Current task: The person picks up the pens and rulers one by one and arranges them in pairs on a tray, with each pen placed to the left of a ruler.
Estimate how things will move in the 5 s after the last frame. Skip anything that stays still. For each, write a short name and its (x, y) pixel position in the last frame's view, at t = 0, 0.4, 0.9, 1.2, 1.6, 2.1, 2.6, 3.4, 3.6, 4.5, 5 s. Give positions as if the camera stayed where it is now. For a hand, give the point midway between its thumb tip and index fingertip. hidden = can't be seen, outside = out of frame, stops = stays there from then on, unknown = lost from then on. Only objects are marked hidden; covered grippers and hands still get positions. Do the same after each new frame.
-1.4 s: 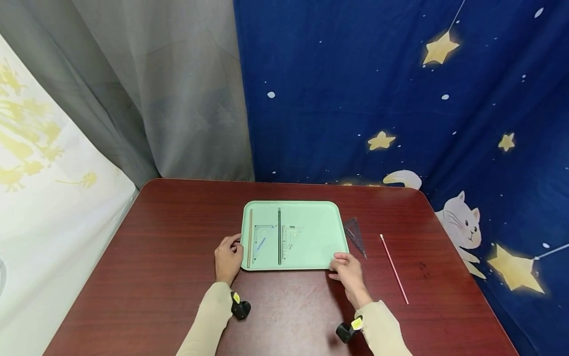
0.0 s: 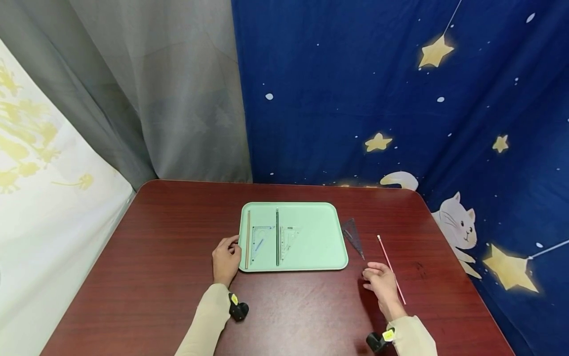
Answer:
pink pencil: (391, 268) (391, 268) (391, 268) (391, 268) (391, 268) (391, 268) (391, 268) (389, 266) (388, 265) (383, 267) (379, 267)
right hand: (362, 271) (369, 273) (381, 276) (388, 279) (391, 282) (394, 285) (394, 289) (392, 288) (391, 286) (385, 288) (378, 288)

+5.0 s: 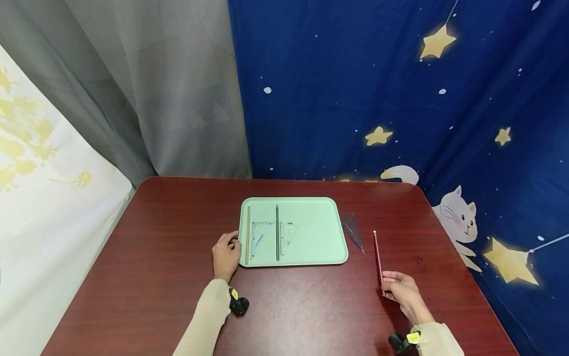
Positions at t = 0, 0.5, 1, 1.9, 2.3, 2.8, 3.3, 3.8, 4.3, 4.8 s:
pink pencil: (379, 262) (376, 258) (366, 253) (351, 249) (345, 248) (339, 247) (333, 242) (327, 239) (321, 236) (317, 233)
right hand: (379, 283) (375, 279) (364, 274) (350, 269) (343, 268) (337, 266) (330, 261) (324, 258) (318, 255) (314, 251)

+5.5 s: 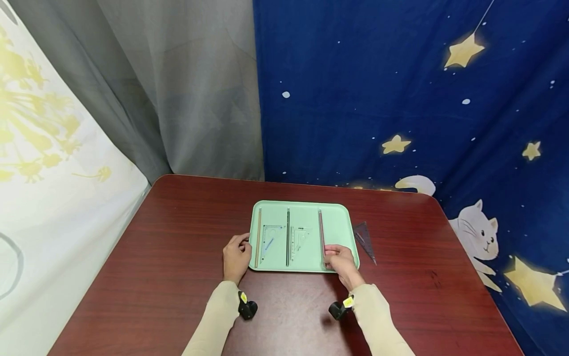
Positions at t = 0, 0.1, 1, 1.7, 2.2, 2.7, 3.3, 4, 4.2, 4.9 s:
right hand: (319, 256) (319, 256) (317, 257) (317, 257) (319, 256) (328, 256) (338, 252) (361, 248) stops

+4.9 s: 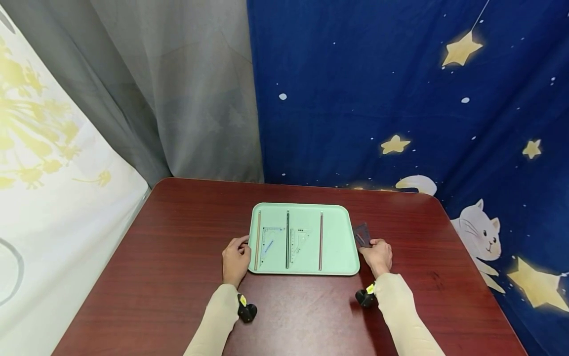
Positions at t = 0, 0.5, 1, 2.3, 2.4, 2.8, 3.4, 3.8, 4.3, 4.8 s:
teal translucent triangle ruler: (362, 236) (363, 237) (364, 239) (361, 234) (358, 233) (348, 237) (337, 241) stops
right hand: (362, 248) (363, 248) (366, 253) (359, 244) (357, 244) (346, 247) (336, 251) stops

